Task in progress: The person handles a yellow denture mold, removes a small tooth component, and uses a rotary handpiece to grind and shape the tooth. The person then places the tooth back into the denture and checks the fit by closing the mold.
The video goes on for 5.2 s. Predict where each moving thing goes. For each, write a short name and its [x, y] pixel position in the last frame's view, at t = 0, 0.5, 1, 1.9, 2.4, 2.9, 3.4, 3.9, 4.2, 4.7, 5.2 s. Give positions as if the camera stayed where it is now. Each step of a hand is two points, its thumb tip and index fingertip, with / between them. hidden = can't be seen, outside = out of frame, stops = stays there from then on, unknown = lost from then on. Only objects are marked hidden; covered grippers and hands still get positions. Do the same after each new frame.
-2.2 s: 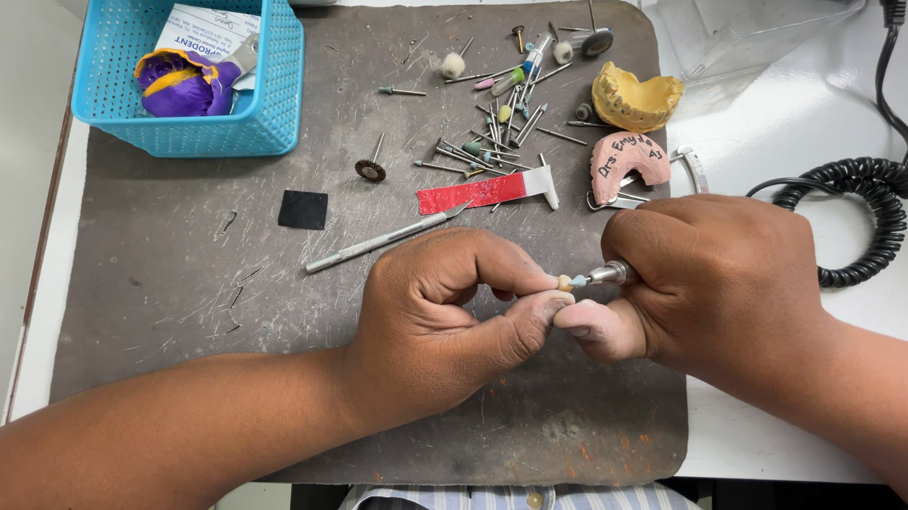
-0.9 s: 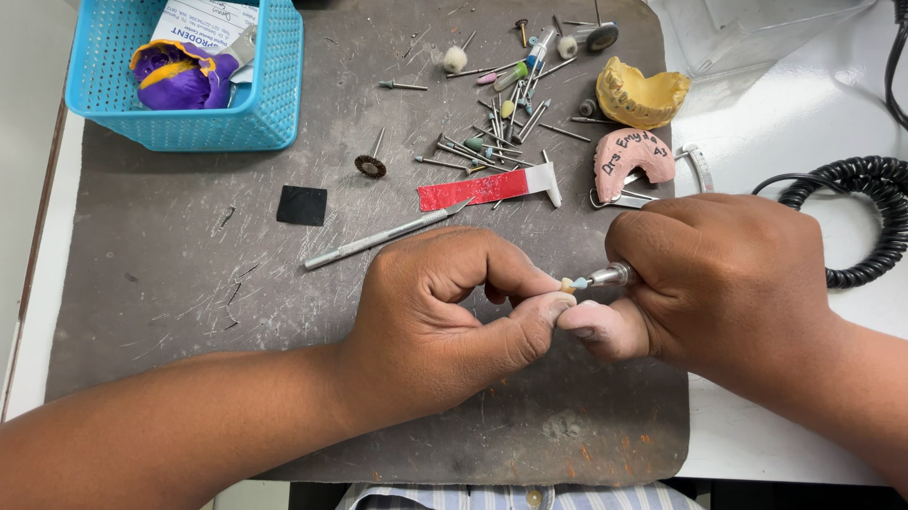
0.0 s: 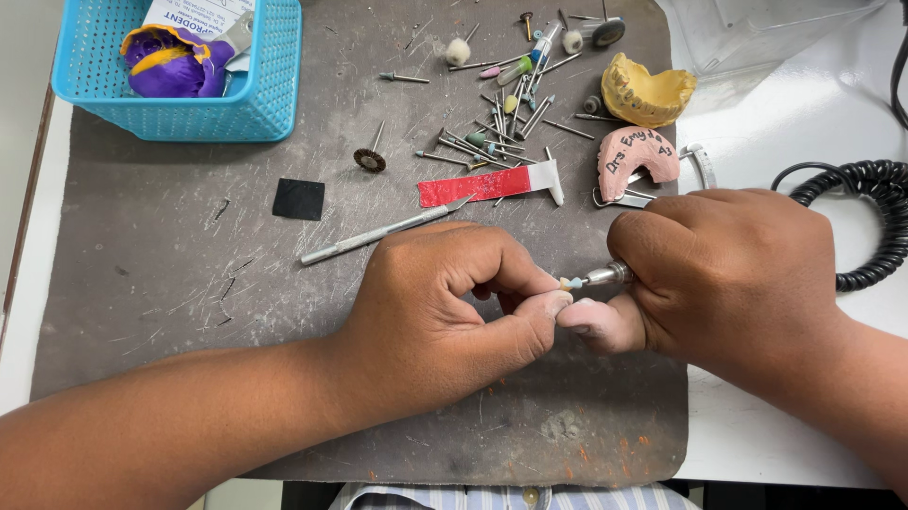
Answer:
small artificial tooth: [565, 283] [561, 288] [564, 289] [560, 292] [573, 285] [572, 285] [581, 300] [604, 287] [601, 284] stops
black and silver rotary handpiece: [614, 273] [610, 278] [617, 279] [613, 282] [632, 270] [630, 275] [647, 277] [647, 270] stops
left hand: [559, 316]/[541, 309] [554, 317]/[537, 310] [559, 322]/[543, 307] [554, 323]/[538, 316] [561, 315]/[555, 302] [563, 319]/[552, 309] [568, 327]/[559, 316] [585, 321]/[576, 310] [577, 317]/[574, 299] stops
right hand: [557, 325]/[662, 282] [553, 324]/[673, 286] [553, 317]/[675, 286] [553, 323]/[687, 292] [556, 312]/[692, 284] [558, 320]/[681, 287] [565, 327]/[664, 274] [577, 336]/[663, 279] [575, 332]/[652, 275] [580, 331]/[658, 278] [576, 324]/[655, 279]

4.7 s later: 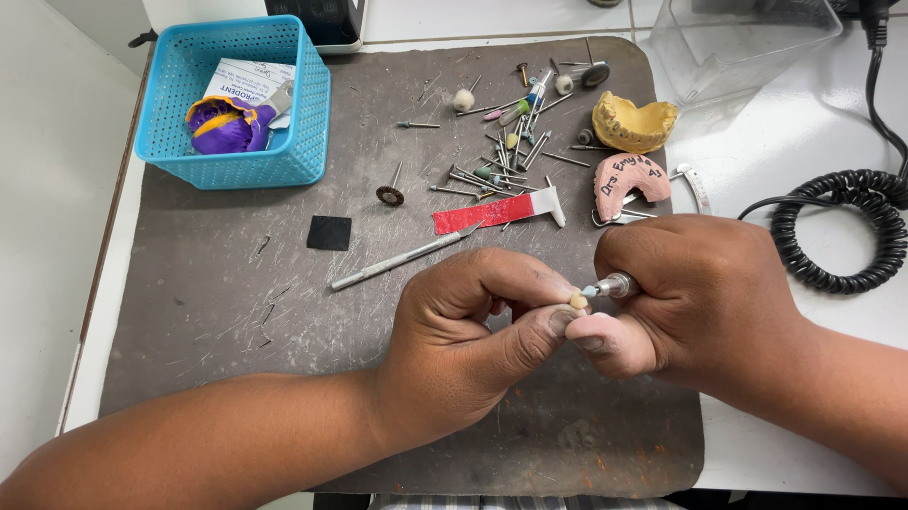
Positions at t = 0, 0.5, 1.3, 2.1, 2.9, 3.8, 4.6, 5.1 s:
small artificial tooth: [577, 302] [575, 298] [573, 294] [571, 294] [568, 303] [564, 306] [560, 319] [559, 329]
black and silver rotary handpiece: [620, 285] [621, 290] [618, 282] [617, 281] [614, 287] [610, 287] [606, 301] [612, 308]
left hand: [562, 328]/[555, 321] [559, 326]/[553, 315] [556, 320]/[556, 306] [557, 321]/[553, 306] [558, 329]/[551, 322] [561, 332]/[547, 327] [552, 346]/[536, 339] [548, 358]/[526, 343]
right hand: [567, 345]/[639, 296] [564, 339]/[636, 297] [563, 333]/[631, 292] [562, 334]/[631, 287] [563, 343]/[645, 299] [563, 343]/[647, 297] [554, 350]/[656, 302] [556, 351]/[670, 307]

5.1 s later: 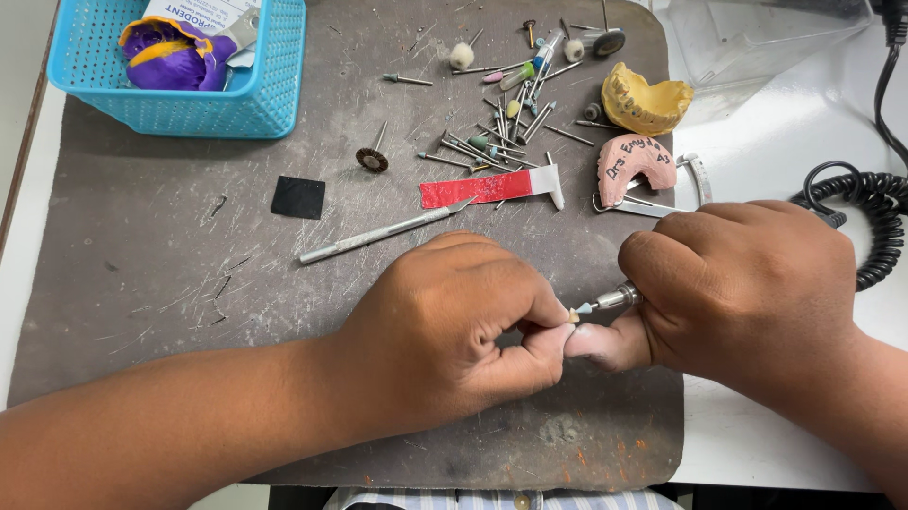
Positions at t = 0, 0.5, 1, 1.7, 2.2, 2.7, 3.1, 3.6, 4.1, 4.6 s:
small artificial tooth: [573, 316] [565, 315] [557, 318] [556, 318] [558, 315] [590, 297] [597, 289] [591, 288] [591, 279] [597, 272]
black and silver rotary handpiece: [624, 295] [623, 298] [614, 308] [614, 308] [612, 307] [640, 282] [622, 264] [617, 271] [624, 258] [614, 258]
left hand: [557, 346]/[537, 329] [555, 345]/[533, 333] [542, 357]/[522, 338] [541, 358]/[518, 339] [542, 352]/[518, 339] [579, 327]/[572, 309] [578, 320]/[576, 305] [576, 316]/[569, 308] [566, 300]/[575, 280] [571, 300]/[578, 274]
right hand: [559, 338]/[687, 297] [555, 335]/[680, 298] [555, 333]/[681, 304] [554, 333]/[682, 304] [549, 334]/[679, 302] [574, 339]/[668, 282] [573, 333]/[667, 288] [568, 340]/[658, 293] [572, 320]/[660, 282] [570, 321]/[646, 282]

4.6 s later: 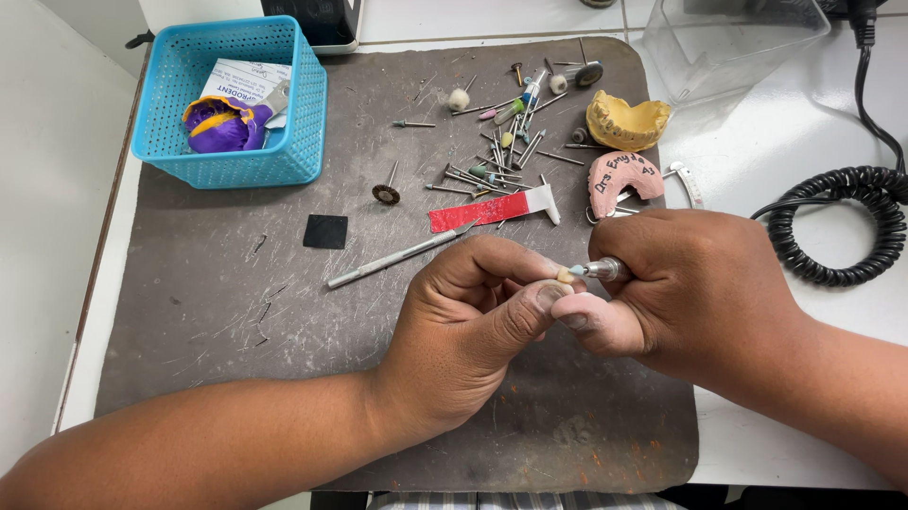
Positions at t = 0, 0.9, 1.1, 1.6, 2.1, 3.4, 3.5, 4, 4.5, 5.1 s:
small artificial tooth: [565, 276] [548, 288] [512, 275] [521, 259] [573, 289] [737, 93] [758, 99] [717, 187] hidden hidden
black and silver rotary handpiece: [610, 269] [596, 239] [582, 249] [610, 259] [649, 265] stops
yellow denture mold: [627, 122] [627, 122] [627, 122] [627, 122] [627, 122] [643, 108] [632, 107] [665, 221] [663, 238] [700, 232]
left hand: [543, 301]/[550, 280] [530, 327]/[533, 298] [503, 311]/[503, 280] [508, 289]/[517, 270] [559, 306]/[561, 296] [660, 122]/[676, 66] [664, 142]/[657, 68] [661, 275]/[760, 77] [638, 274]/[762, 80] [679, 281]/[814, 86]
right hand: [552, 324]/[625, 286] [620, 290]/[601, 253] [595, 310]/[581, 268] [574, 324]/[567, 265] [583, 306]/[590, 277] [738, 109]/[718, 96] [773, 120]/[745, 106] [708, 196]/[759, 169] [689, 213]/[727, 185] [697, 227]/[744, 175]

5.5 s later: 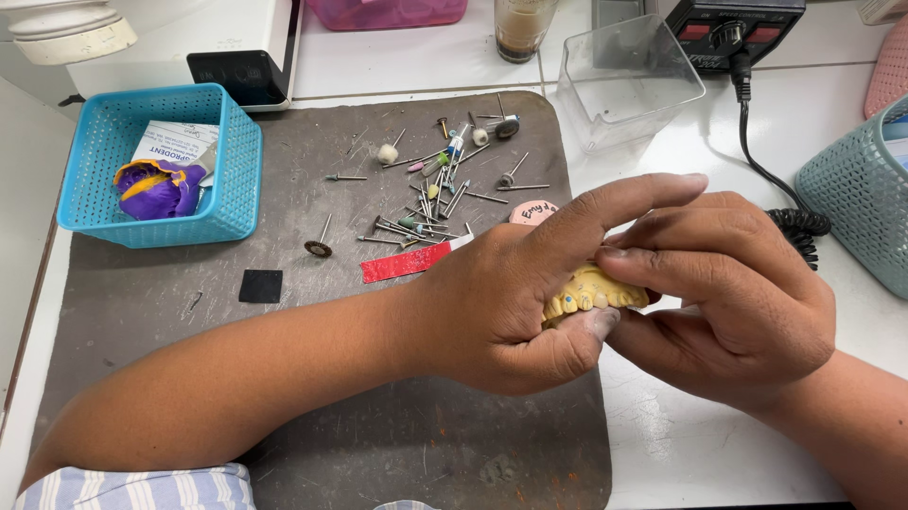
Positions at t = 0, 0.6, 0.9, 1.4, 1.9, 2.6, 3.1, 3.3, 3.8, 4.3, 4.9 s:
yellow denture mold: [596, 290] [597, 277] [589, 247] [770, 184] outside outside outside outside outside outside outside
left hand: [592, 323]/[655, 181] [610, 286]/[654, 176] [604, 272]/[636, 132] [636, 257]/[604, 99] [575, 438]/[608, 322] [453, 405]/[465, 335] [397, 348]/[424, 298] [395, 341]/[424, 307] [401, 357]/[430, 332] [414, 379]/[443, 339] [383, 361]/[421, 341]
right hand: [577, 298]/[616, 248] [589, 277]/[618, 232] [579, 261]/[589, 211] [784, 174]/[783, 121] outside outside outside outside outside outside outside

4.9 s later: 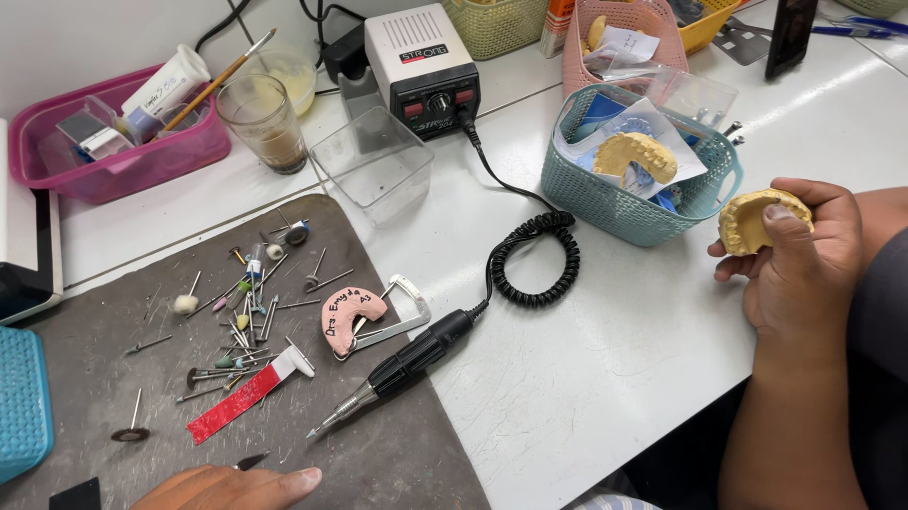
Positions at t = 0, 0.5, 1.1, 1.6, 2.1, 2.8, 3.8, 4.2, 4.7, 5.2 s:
yellow denture mold: [762, 221] [650, 267] [342, 372] [302, 362] [331, 350] [285, 352] [301, 359] [303, 359] [313, 388] [315, 399]
left hand: [274, 509]/[308, 468] [280, 472]/[284, 421] outside/[198, 471] [250, 405]/[245, 351] [312, 377]/[295, 324] [296, 379]/[258, 350] [306, 388]/[280, 352] [298, 392]/[277, 352] [297, 399]/[295, 367] [298, 413]/[296, 390]
right hand: [776, 211]/[785, 197] [667, 266]/[675, 222] [338, 369]/[317, 331] [307, 342]/[298, 301] [339, 351]/[323, 309] [347, 363]/[330, 303] [342, 352]/[346, 311] [344, 351]/[348, 311] [341, 374]/[354, 326] [346, 389]/[358, 339]

